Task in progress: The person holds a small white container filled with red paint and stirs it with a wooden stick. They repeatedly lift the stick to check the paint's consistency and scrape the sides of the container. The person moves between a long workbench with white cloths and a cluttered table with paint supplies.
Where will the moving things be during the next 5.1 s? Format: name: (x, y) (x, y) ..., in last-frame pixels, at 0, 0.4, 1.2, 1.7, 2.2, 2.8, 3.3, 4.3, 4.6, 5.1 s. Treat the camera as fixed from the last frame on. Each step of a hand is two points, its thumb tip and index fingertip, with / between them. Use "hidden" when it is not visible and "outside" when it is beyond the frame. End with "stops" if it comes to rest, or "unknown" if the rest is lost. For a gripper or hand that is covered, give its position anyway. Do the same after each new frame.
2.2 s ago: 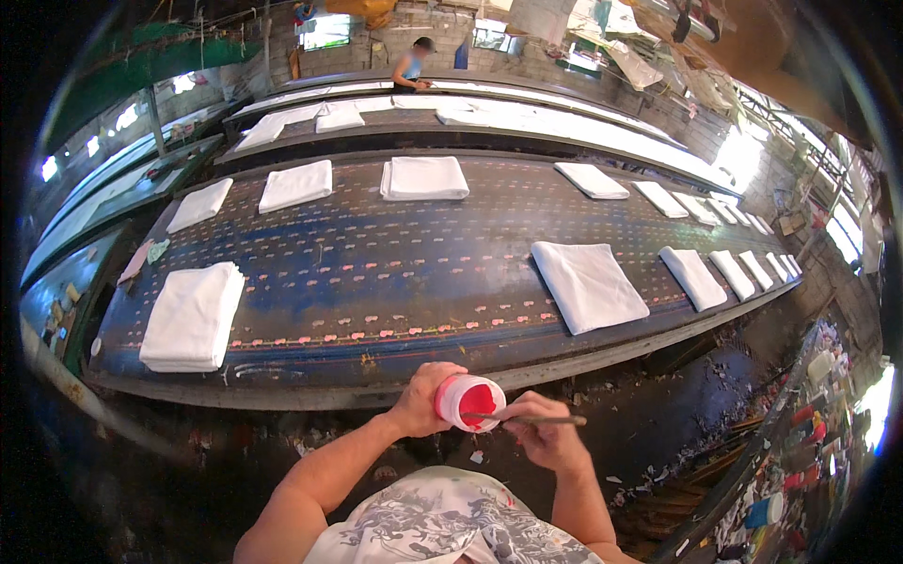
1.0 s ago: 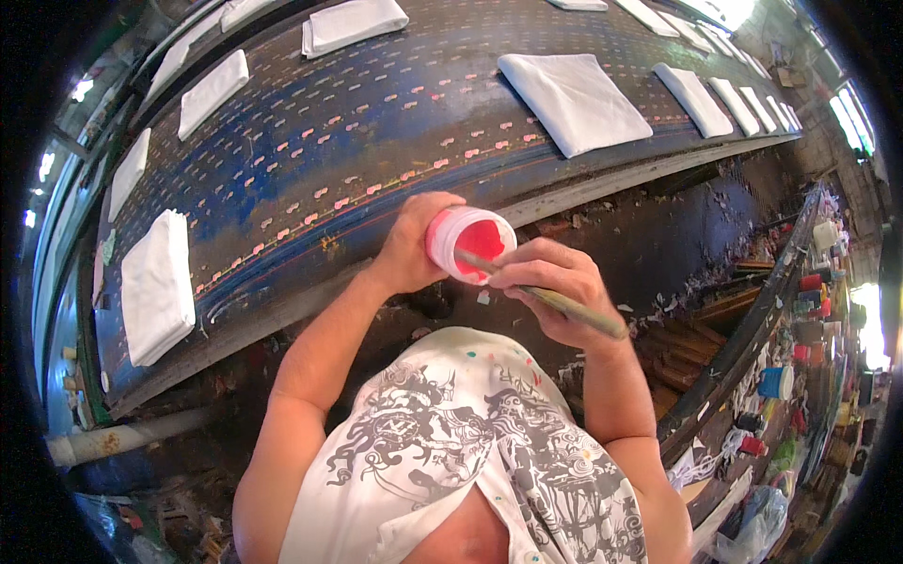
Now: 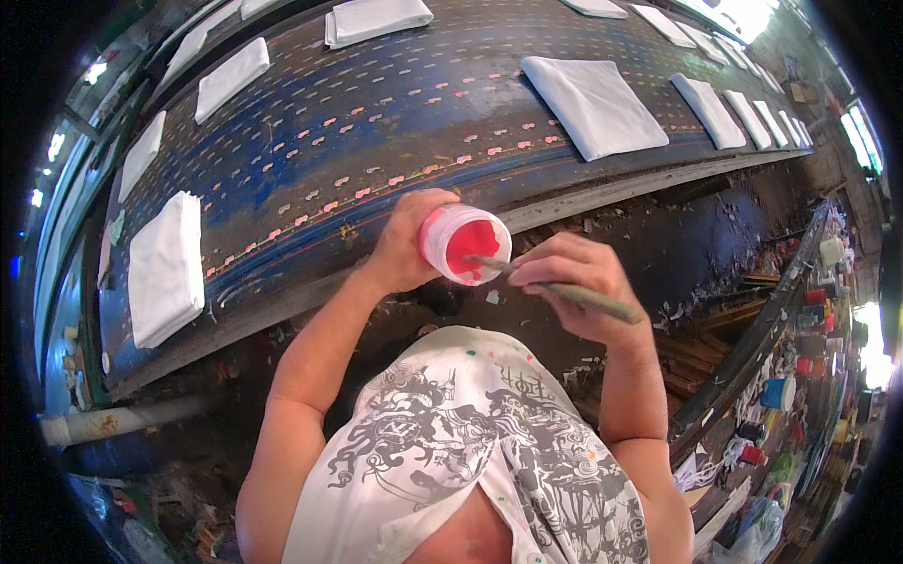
small white jar of red paint: (466, 244) (473, 247) (480, 243) (464, 253) (464, 263) (452, 257) (464, 261) (478, 251) (472, 241) (452, 238)
wooden stirring stick: (553, 286) (566, 273) (580, 281) (544, 294) (524, 312) (507, 332) (548, 292) (556, 304) (547, 286) (554, 260)
left hand: (463, 262)/(456, 199) (472, 251)/(460, 201) (483, 254)/(465, 199) (466, 272)/(452, 207) (470, 291)/(457, 223) (454, 281)/(437, 218) (468, 283)/(451, 217) (479, 258)/(463, 201) (473, 253)/(459, 195) (454, 256)/(439, 194)
right hand: (514, 289)/(505, 277) (537, 262)/(536, 256) (552, 272)/(551, 268) (506, 296)/(495, 275) (511, 304)/(497, 294) (497, 324)/(476, 307) (514, 314)/(497, 289) (540, 285)/(539, 272) (515, 276)/(514, 259) (555, 250)/(553, 238)

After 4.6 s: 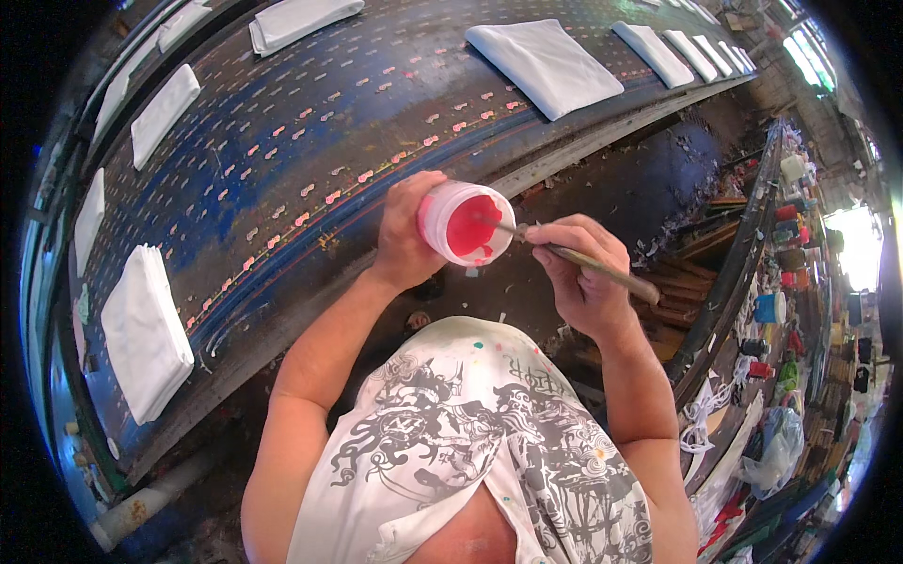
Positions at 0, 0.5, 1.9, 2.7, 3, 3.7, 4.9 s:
small white jar of red paint: (467, 223) (444, 224) (599, 218) (713, 241) (726, 216) (734, 155) (754, 114)
wooden stirring stick: (567, 254) (562, 227) (677, 239) (754, 261) (771, 220) (745, 145) (779, 106)
left hand: (468, 234)/(446, 178) (448, 241)/(423, 181) (593, 244)/(607, 185) (703, 259)/(723, 224) (717, 227)/(731, 203) (732, 167)/(734, 149) (751, 119)/(755, 107)
right hand: (530, 251)/(530, 235) (563, 216)/(556, 205) (664, 240)/(676, 226) (746, 257)/(755, 244) (763, 217)/(768, 217) (768, 174)/(769, 172) (784, 104)/(780, 101)

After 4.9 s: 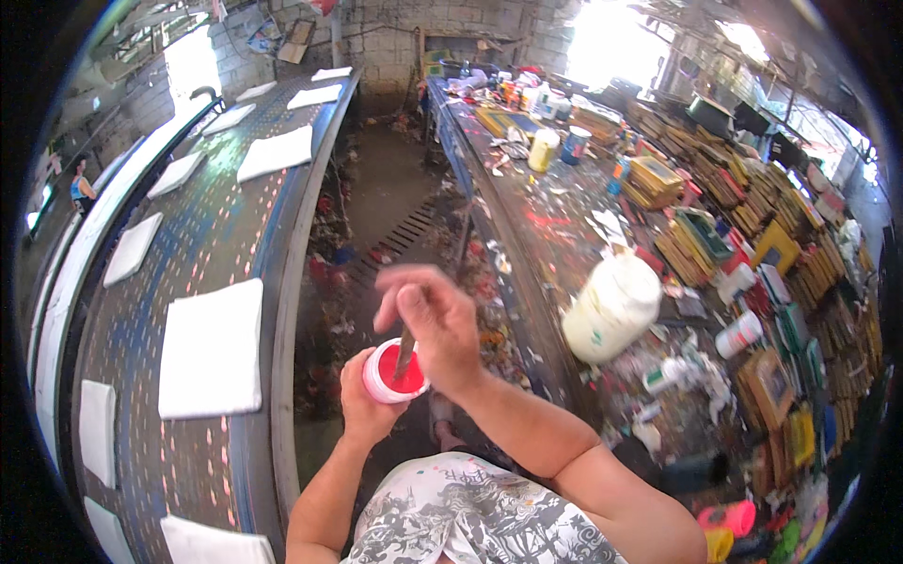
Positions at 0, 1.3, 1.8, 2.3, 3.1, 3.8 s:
small white jar of red paint: (395, 371) (497, 168) (521, 189) (512, 194) stops
wooden stirring stick: (405, 352) (486, 101) (536, 161) (508, 159) (527, 157) (511, 157)
left hand: (405, 397)/(373, 349) (490, 181)/(501, 153) (506, 200)/(525, 181) stops
right hand: (403, 292)/(378, 282) (493, 86)/(494, 106) (528, 163)/(530, 159) (509, 163)/(505, 153) (523, 160)/(519, 153) (512, 160)/(507, 151)

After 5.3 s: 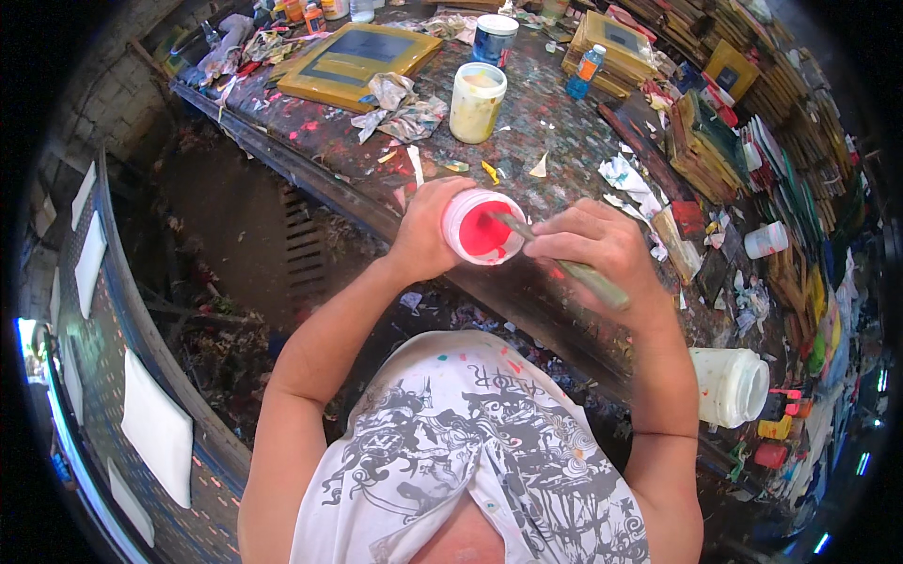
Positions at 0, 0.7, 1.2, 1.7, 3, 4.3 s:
small white jar of red paint: (483, 227) (469, 214) (454, 214) (383, 208) hidden (241, 82)
wooden stirring stick: (559, 258) (554, 255) (520, 257) (455, 200) hidden (206, 47)
left hand: (483, 247)/(471, 181) (480, 235)/(446, 168) (465, 233)/(428, 164) (412, 229)/(355, 183) (262, 243)/(235, 222) (244, 92)/(234, 71)
right hand: (539, 276)/(523, 259) (528, 252)/(525, 243) (492, 256)/(482, 237) (444, 242)/(435, 220) (144, 245)/(148, 249) (210, 30)/(212, 47)

